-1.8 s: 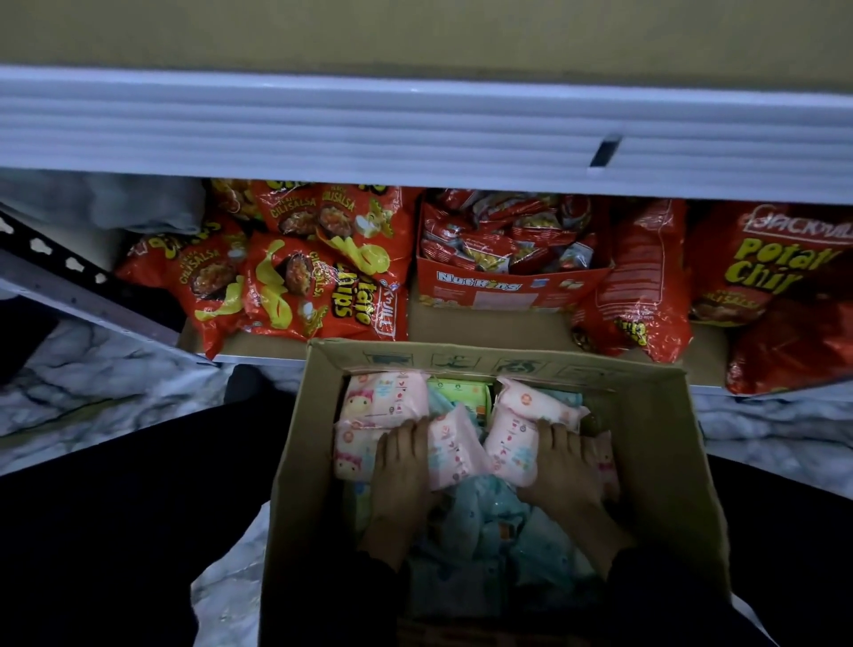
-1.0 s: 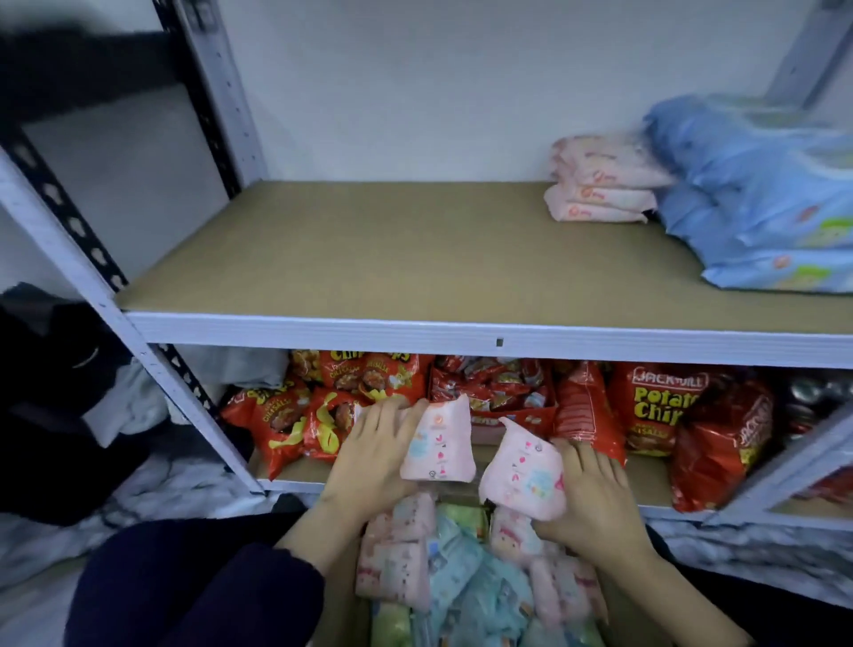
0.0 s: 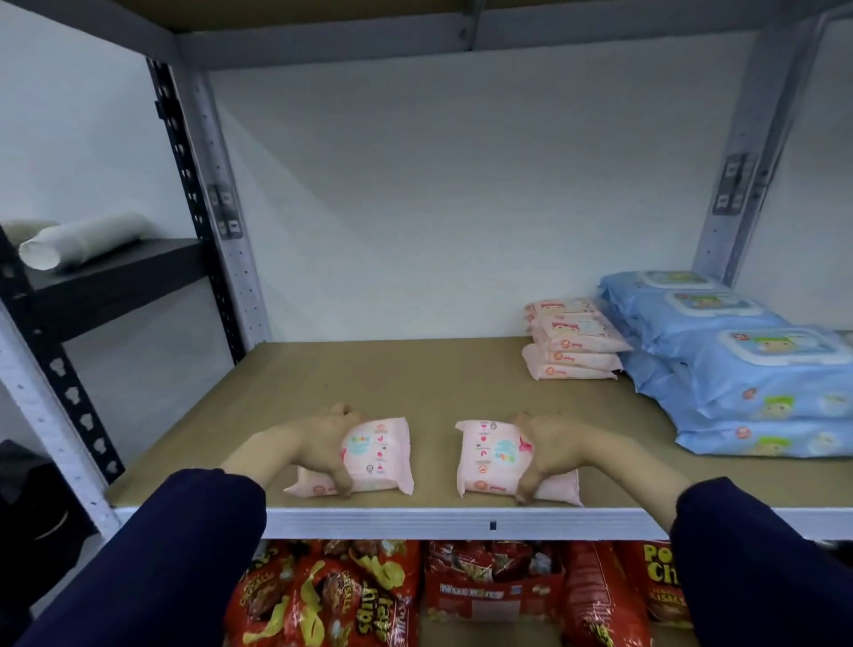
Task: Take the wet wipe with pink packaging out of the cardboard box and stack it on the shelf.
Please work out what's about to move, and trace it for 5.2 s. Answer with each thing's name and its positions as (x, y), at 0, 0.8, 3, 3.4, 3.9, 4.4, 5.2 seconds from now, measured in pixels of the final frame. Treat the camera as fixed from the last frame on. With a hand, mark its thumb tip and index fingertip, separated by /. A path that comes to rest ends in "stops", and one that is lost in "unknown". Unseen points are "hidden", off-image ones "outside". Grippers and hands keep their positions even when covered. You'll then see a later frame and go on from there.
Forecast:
pink wet wipe pack: (357, 460) (351, 469) (350, 480) stops
pink wet wipe pack: (513, 463) (517, 462) (512, 486) stops
pink wet wipe pack: hidden hidden outside outside outside outside (359, 469)
pink wet wipe pack: hidden hidden outside outside outside outside (536, 512)
left hand: (351, 489)/(371, 420) (342, 494)/(375, 430) outside outside outside outside (362, 511)/(343, 428)
right hand: (515, 497)/(504, 434) (523, 494)/(495, 425) outside outside outside outside (541, 585)/(540, 464)

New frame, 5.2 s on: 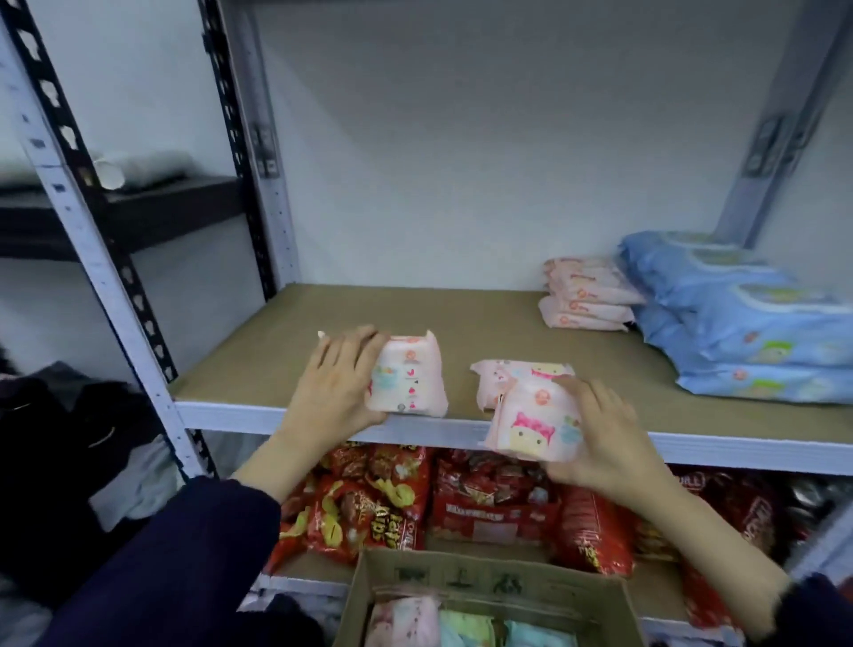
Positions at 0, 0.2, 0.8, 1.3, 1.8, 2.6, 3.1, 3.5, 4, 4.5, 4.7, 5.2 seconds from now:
pink wet wipe pack: (389, 375) (379, 344) (375, 364) (377, 363) (372, 370) stops
pink wet wipe pack: (542, 422) (534, 367) (530, 364) (530, 365) (532, 377) stops
pink wet wipe pack: (404, 623) hidden hidden hidden hidden (433, 617) outside outside outside outside outside (390, 453)
pink wet wipe pack: outside outside outside outside outside outside outside outside outside outside outside (545, 475)
left hand: (390, 411)/(378, 337) (382, 378)/(384, 296) (374, 389)/(386, 351) (377, 387)/(392, 353) (395, 352)/(404, 319) (465, 636)/(459, 601) unknown
right hand: (542, 473)/(550, 383) (527, 411)/(532, 332) (532, 389)/(517, 351) (531, 387)/(515, 350) (526, 352)/(506, 315) outside/(559, 621) unknown

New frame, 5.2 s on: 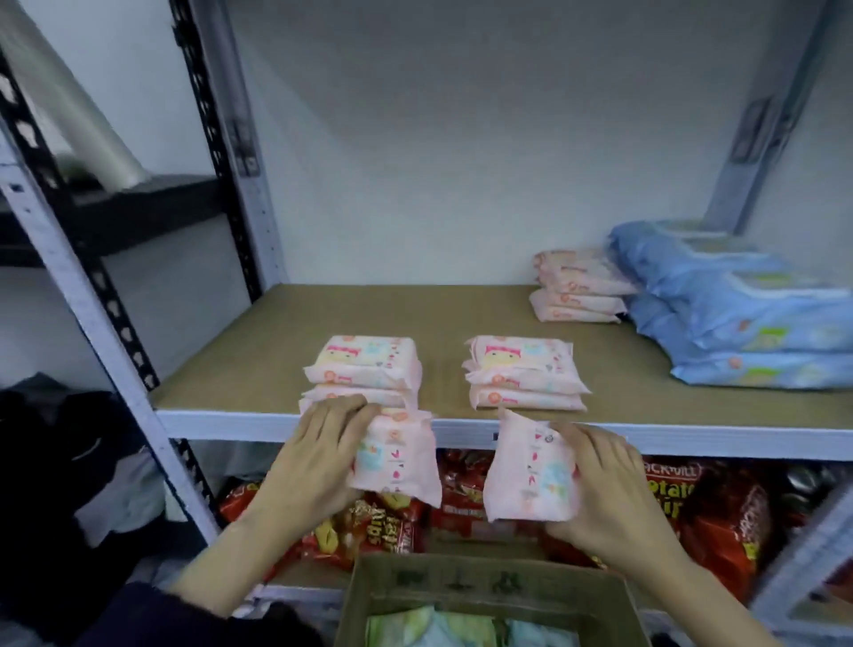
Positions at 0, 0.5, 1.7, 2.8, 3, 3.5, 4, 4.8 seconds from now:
pink wet wipe pack: (526, 398) (526, 398) (526, 398) (526, 398) (521, 397) (534, 393) (600, 367) (601, 345)
pink wet wipe pack: (525, 364) (525, 364) (525, 364) (525, 364) (525, 378) (536, 375) (603, 350) (604, 331)
pink wet wipe pack: (381, 455) (367, 327) (364, 349) (356, 346) stops
pink wet wipe pack: (541, 472) (521, 324) (524, 340) (524, 336) (525, 336) (533, 334) (601, 314) (603, 296)
left hand: (371, 482)/(373, 407) (358, 361)/(368, 279) (354, 369)/(376, 330) (479, 364)/(483, 307) (505, 386)/(492, 320) (514, 394)/(513, 323) (584, 363)/(577, 302) (590, 334)/(574, 287)
right hand: (538, 520)/(551, 434) (519, 372)/(518, 288) (521, 376)/(507, 317) (560, 385)/(543, 322) (552, 395)/(546, 332) (541, 399)/(556, 329) (610, 368)/(624, 303) (619, 342)/(631, 297)

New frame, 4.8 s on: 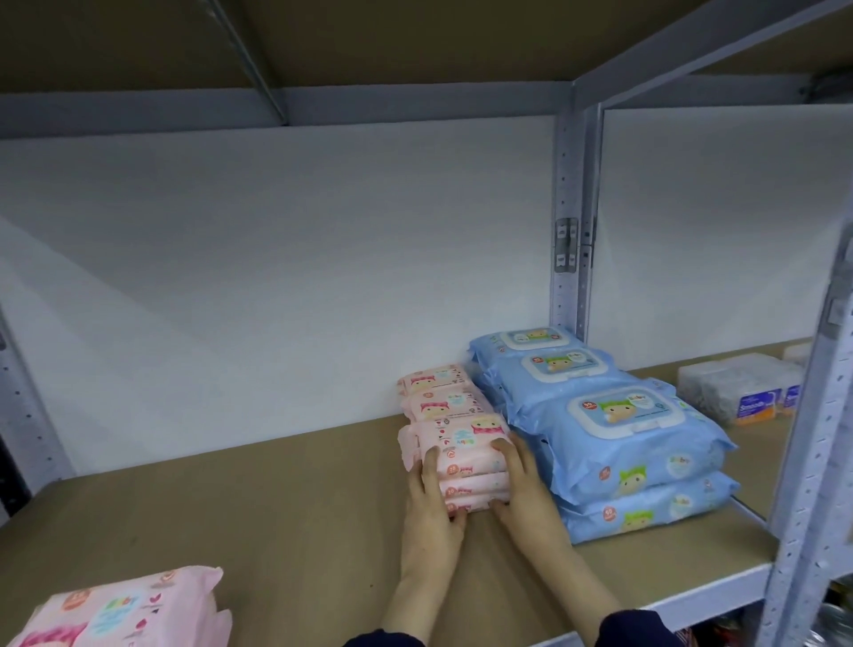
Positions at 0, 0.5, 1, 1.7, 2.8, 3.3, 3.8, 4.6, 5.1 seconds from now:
pink wet wipe pack: (221, 630) (221, 630) (221, 630) (221, 630) outside outside (347, 625) (516, 552) (513, 552)
pink wet wipe pack: (476, 502) (473, 503) (473, 503) (439, 548) stops
pink wet wipe pack: outside outside outside outside outside outside (317, 638) (514, 544) (515, 543)
pink wet wipe pack: (475, 484) (471, 486) (471, 485) (436, 528) stops
pink wet wipe pack: (120, 614) (120, 614) (120, 614) (120, 614) (128, 621) (136, 620) (322, 565) (500, 494) (500, 493)
left hand: (458, 497)/(430, 440) (450, 506)/(433, 440) (451, 499)/(438, 438) (415, 601)/(409, 547) outside outside outside/(221, 585) (475, 561)/(436, 498) (474, 568)/(444, 497)
right hand: (493, 496)/(494, 436) (483, 488)/(494, 431) (481, 479)/(497, 431) (440, 592)/(444, 539) outside/(146, 615) outside/(162, 609) outside/(351, 572) (545, 558)/(548, 481) (548, 557)/(553, 474)

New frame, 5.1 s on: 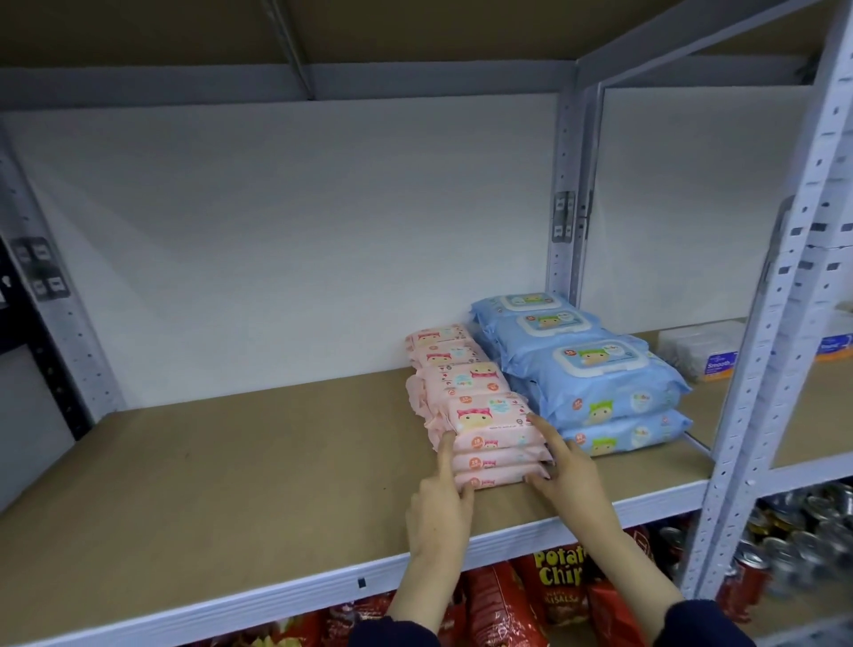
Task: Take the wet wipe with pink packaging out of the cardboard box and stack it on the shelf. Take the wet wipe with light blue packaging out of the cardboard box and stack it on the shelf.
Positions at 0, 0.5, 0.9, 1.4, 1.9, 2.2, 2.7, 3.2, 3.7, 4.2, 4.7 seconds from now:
light blue wet wipe pack: hidden hidden hidden outside outside outside outside outside outside outside (364, 641)
left hand: (467, 472)/(445, 419) (438, 521)/(437, 462) outside outside outside outside outside outside outside outside outside/(172, 618)
right hand: (528, 470)/(535, 407) (539, 524)/(541, 463) outside outside outside outside outside outside outside outside outside/(369, 606)

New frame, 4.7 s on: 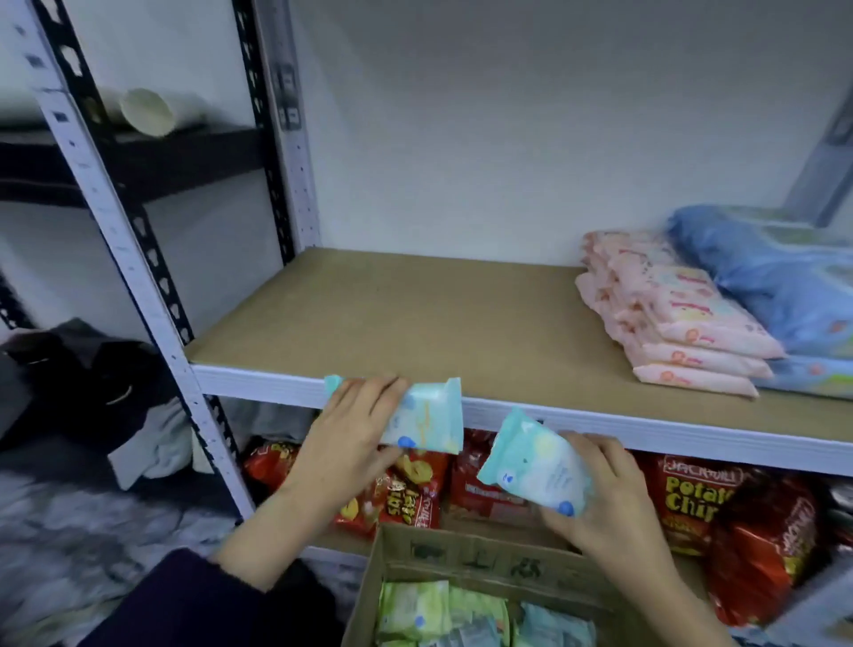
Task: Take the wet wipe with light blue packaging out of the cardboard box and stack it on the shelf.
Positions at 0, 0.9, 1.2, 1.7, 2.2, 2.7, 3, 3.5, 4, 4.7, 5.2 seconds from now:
light blue wet wipe pack: (400, 412) (367, 356) (366, 356) (377, 356) stops
light blue wet wipe pack: (538, 464) (536, 374) stops
light blue wet wipe pack: outside outside outside outside outside (474, 644) outside outside outside outside (481, 570)
light blue wet wipe pack: (556, 628) (556, 628) (556, 628) (556, 628) (556, 628) (555, 621) (543, 628) (530, 643) outside (537, 644) (547, 580)
left hand: (397, 463)/(407, 383) (374, 375)/(387, 334) (371, 376)/(389, 335) (422, 366)/(431, 334) (494, 598)/(492, 563) (458, 640)/(456, 615) outside outside outside outside/(452, 637) (470, 590)/(472, 525)
right hand: (536, 509)/(554, 437) (521, 399)/(515, 351) (523, 401)/(513, 347) (536, 406)/(525, 364) (543, 624)/(537, 590) outside/(550, 616) outside/(555, 602) (542, 638)/(537, 641) outside/(542, 629) outside (542, 623)/(567, 569)

